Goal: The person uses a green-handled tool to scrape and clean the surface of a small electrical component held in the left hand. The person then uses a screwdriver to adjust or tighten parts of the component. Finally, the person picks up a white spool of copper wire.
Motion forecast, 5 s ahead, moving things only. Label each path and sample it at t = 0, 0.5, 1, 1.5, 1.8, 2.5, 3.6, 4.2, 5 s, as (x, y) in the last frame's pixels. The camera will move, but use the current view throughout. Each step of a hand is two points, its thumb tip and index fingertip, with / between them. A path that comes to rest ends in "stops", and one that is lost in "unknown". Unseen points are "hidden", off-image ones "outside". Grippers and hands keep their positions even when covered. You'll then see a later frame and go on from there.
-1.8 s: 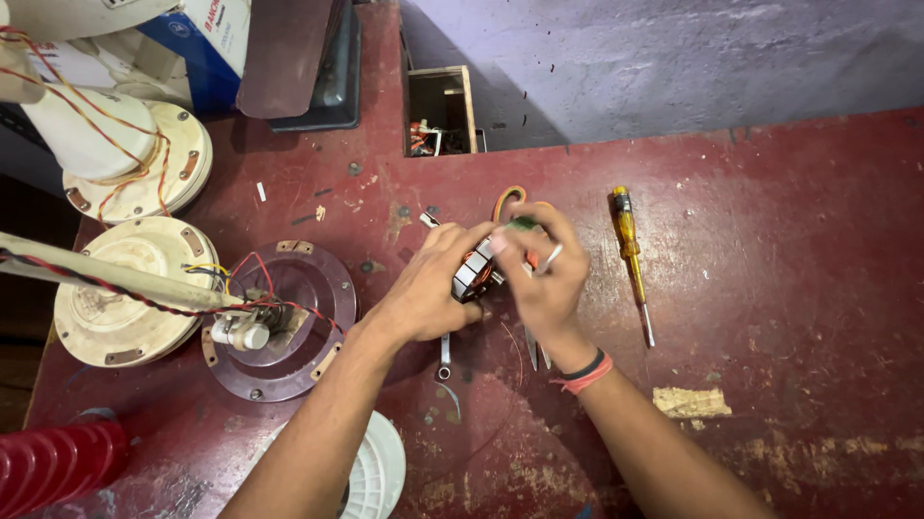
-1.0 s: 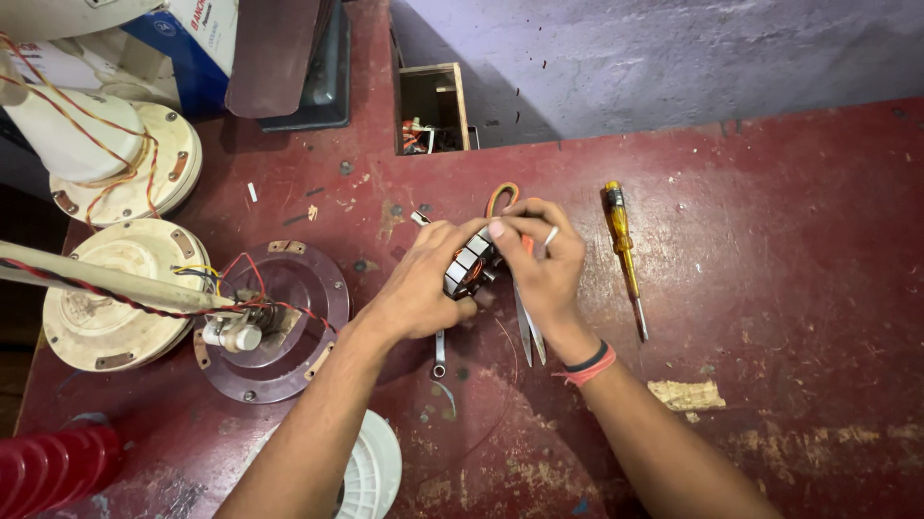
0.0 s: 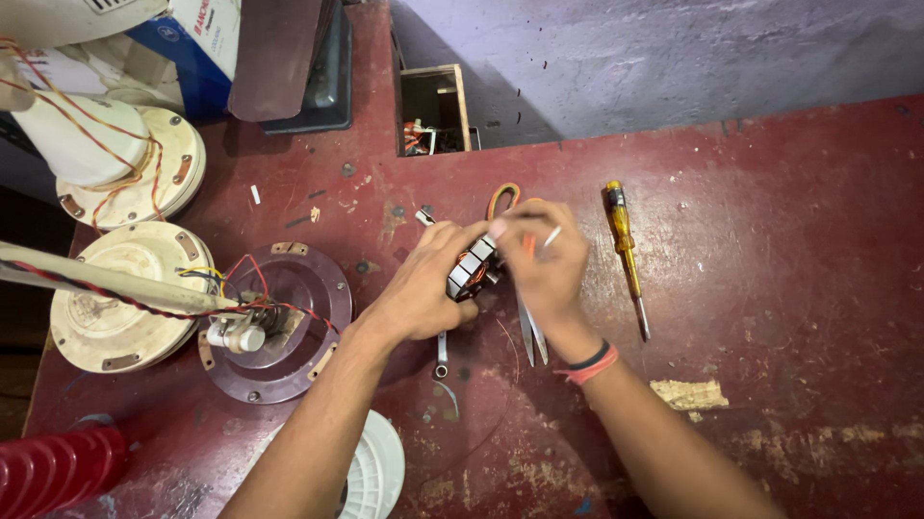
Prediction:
black fan motor stator with copper windings: (474, 268) (476, 267) (461, 277) (455, 287) (465, 278) (481, 263) (483, 262) (463, 280) (479, 261)
green sandpaper strip: (497, 247) (496, 249) (495, 252) (479, 256) (503, 237) hidden hidden (489, 253) hidden
left hand: (473, 311)/(485, 224) (471, 311)/(485, 227) (463, 301)/(492, 226) (467, 298)/(493, 227) (459, 305)/(495, 227) (473, 310)/(490, 227) (477, 310)/(490, 228) (471, 309)/(495, 228) (498, 276)/(482, 229)
right hand: (493, 230)/(498, 224) (498, 227)/(501, 223) (469, 268)/(473, 263) (460, 277)/(469, 268) (478, 247)/(485, 251) (506, 221)/(510, 225) (510, 222)/(507, 229) (479, 267)/(481, 260) (505, 222)/(501, 233)

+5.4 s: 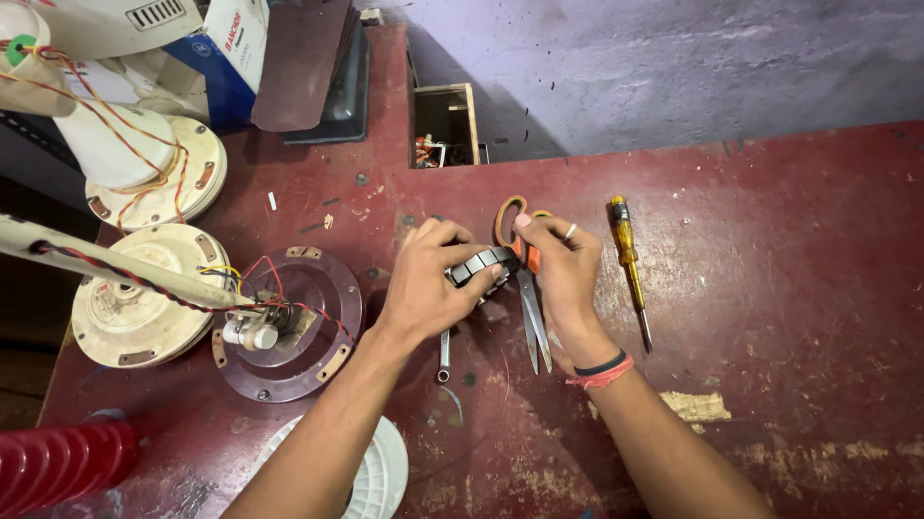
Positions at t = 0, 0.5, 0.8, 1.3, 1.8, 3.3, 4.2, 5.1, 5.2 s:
black fan motor stator with copper windings: (482, 268) (483, 266) (471, 267) (470, 271) (478, 270) (482, 268) (476, 270) (467, 282) (467, 276)
left hand: (497, 274)/(491, 254) (482, 270)/(475, 257) (477, 277)/(485, 230) (478, 291)/(498, 229) (485, 295)/(505, 224) (482, 299)/(479, 191) (485, 305)/(493, 249) (477, 307)/(500, 250) (475, 303)/(497, 264)
right hand: (523, 222)/(519, 231) (519, 225)/(521, 231) (488, 253)/(493, 251) (485, 251)/(491, 251) (491, 247)/(495, 244) (495, 243)/(498, 239) (502, 239)/(503, 244) (476, 263)/(486, 258) (467, 275)/(475, 271)

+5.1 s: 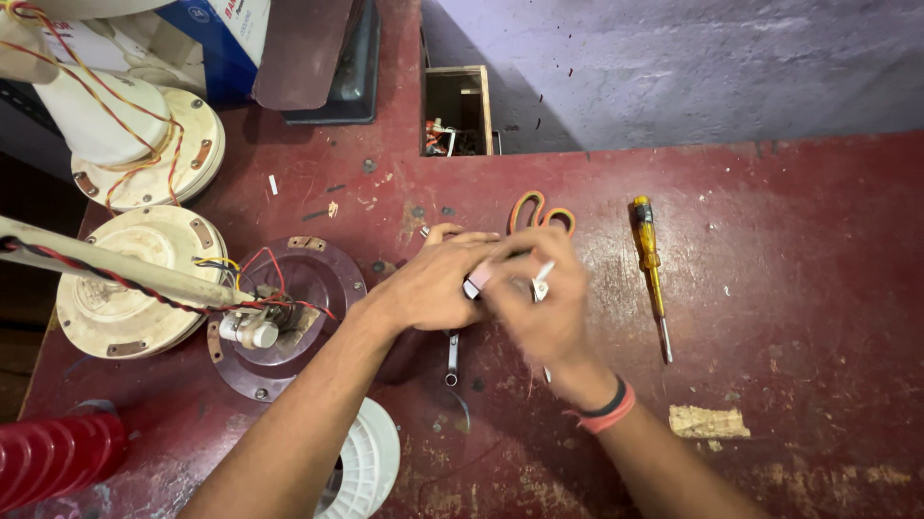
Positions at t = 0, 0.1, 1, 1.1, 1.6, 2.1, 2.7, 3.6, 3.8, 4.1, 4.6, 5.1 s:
black fan motor stator with copper windings: (475, 284) (475, 278) (493, 271) (495, 269) (482, 278) (478, 282) (494, 272) (494, 275) (483, 283) (480, 274) (488, 276) (495, 278)
green sandpaper strip: hidden (504, 266) hidden hidden hidden hidden hidden (533, 237) (504, 263) (492, 273) (480, 273) (513, 245)
left hand: (485, 311)/(512, 251) (482, 306)/(508, 266) (492, 314)/(511, 251) (500, 313)/(509, 254) (480, 311)/(510, 255) (483, 311)/(511, 254) (502, 320)/(512, 243) (492, 323)/(511, 233) (487, 315)/(514, 237) stops
right hand: (489, 268)/(499, 263) (478, 281)/(487, 277) (524, 223)/(520, 240) (528, 227)/(523, 238) (507, 253)/(511, 254) (491, 272)/(500, 267) (522, 234)/(521, 237) (502, 255)/(504, 241) (479, 287)/(485, 278) (471, 300)/(485, 271) (467, 287)/(477, 259) (474, 271)/(488, 265)

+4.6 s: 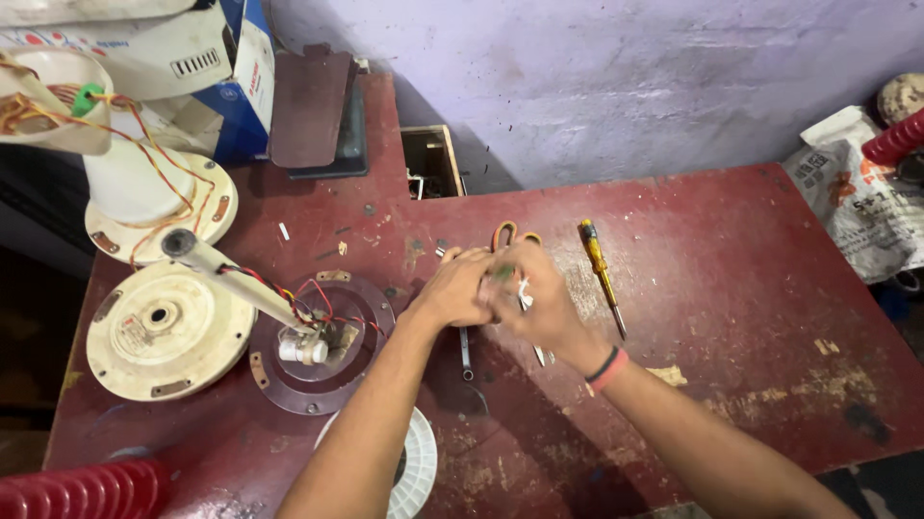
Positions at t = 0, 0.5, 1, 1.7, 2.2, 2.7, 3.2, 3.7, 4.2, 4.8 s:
green sandpaper strip: (502, 272) (514, 259) (505, 270) (492, 285) (492, 289) (492, 294) hidden hidden hidden hidden
left hand: (492, 309)/(506, 261) (491, 314)/(503, 270) (491, 308)/(502, 275) (494, 302)/(511, 257) (493, 311)/(503, 276) (491, 322)/(513, 257) (512, 314)/(515, 260) (505, 301)/(512, 262) stops
right hand: (493, 284)/(500, 263) (495, 273)/(506, 267) (492, 278)/(500, 271) (483, 285)/(496, 282) (507, 256)/(517, 253) (479, 305)/(484, 294) (563, 277)/(558, 278) (531, 259)/(524, 264) (525, 261)/(520, 276) (509, 265)/(518, 268)

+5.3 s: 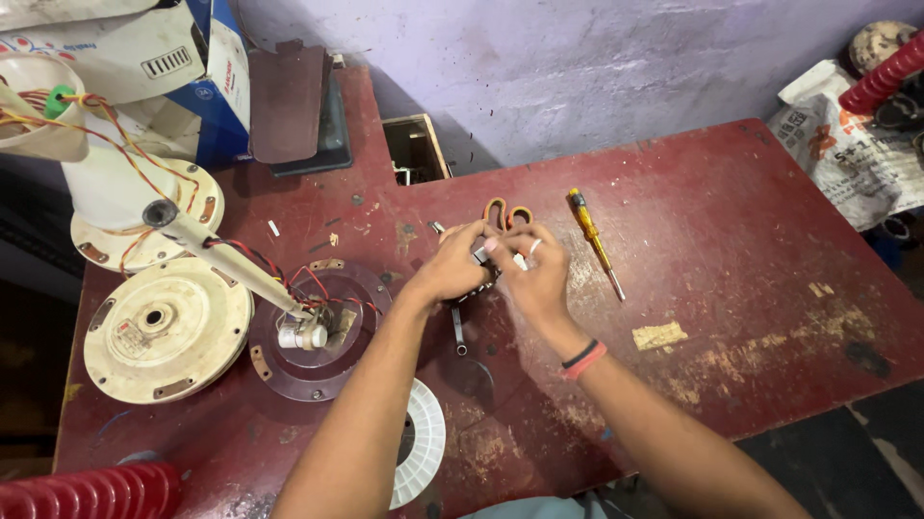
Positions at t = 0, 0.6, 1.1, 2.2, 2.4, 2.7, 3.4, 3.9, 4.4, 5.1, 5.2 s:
black fan motor stator with copper windings: (481, 262) (489, 265) (496, 256) (491, 268) (494, 269) (498, 264) (491, 256) (491, 278) (501, 263) (485, 267) (483, 266)
left hand: (489, 272)/(496, 240) (494, 275)/(501, 243) (502, 272)/(500, 242) (483, 245)/(503, 217) (455, 246)/(472, 232) (465, 287)/(486, 256) (483, 268)/(476, 211) (493, 276)/(472, 210) (479, 277)/(487, 238) (474, 244)/(474, 234) (472, 243)/(472, 234)
right hand: (493, 239)/(500, 239) (505, 242)/(509, 237) (511, 241)/(509, 242) (510, 272)/(501, 253) (529, 262)/(520, 243) (534, 259)/(526, 241) (494, 263)/(483, 236) (509, 270)/(502, 248) (536, 256)/(533, 238) (535, 297)/(550, 256) (525, 307)/(540, 269)

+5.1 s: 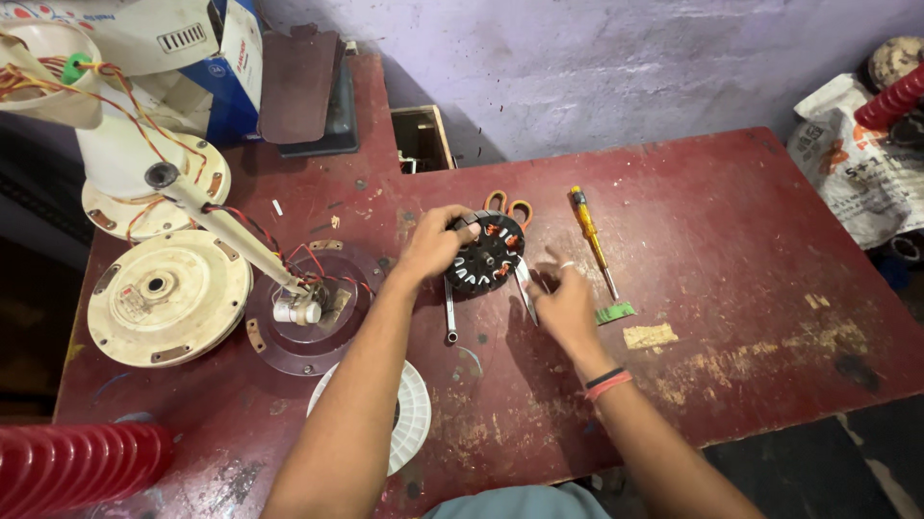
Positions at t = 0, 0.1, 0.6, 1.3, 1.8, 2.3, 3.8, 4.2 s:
left hand: (476, 229)/(476, 219) (473, 228)/(475, 219) (459, 243)/(474, 221) (453, 249)/(462, 229) (456, 242)/(470, 215) (459, 244)/(471, 227) (469, 254)/(461, 226) (468, 256)/(464, 225)
right hand: (532, 285)/(550, 246) (521, 294)/(539, 258) (516, 293)/(522, 276) (486, 269)/(484, 267) (485, 238)/(480, 234) (471, 209)/(465, 211) (482, 263)/(477, 263) (487, 247)/(483, 247)

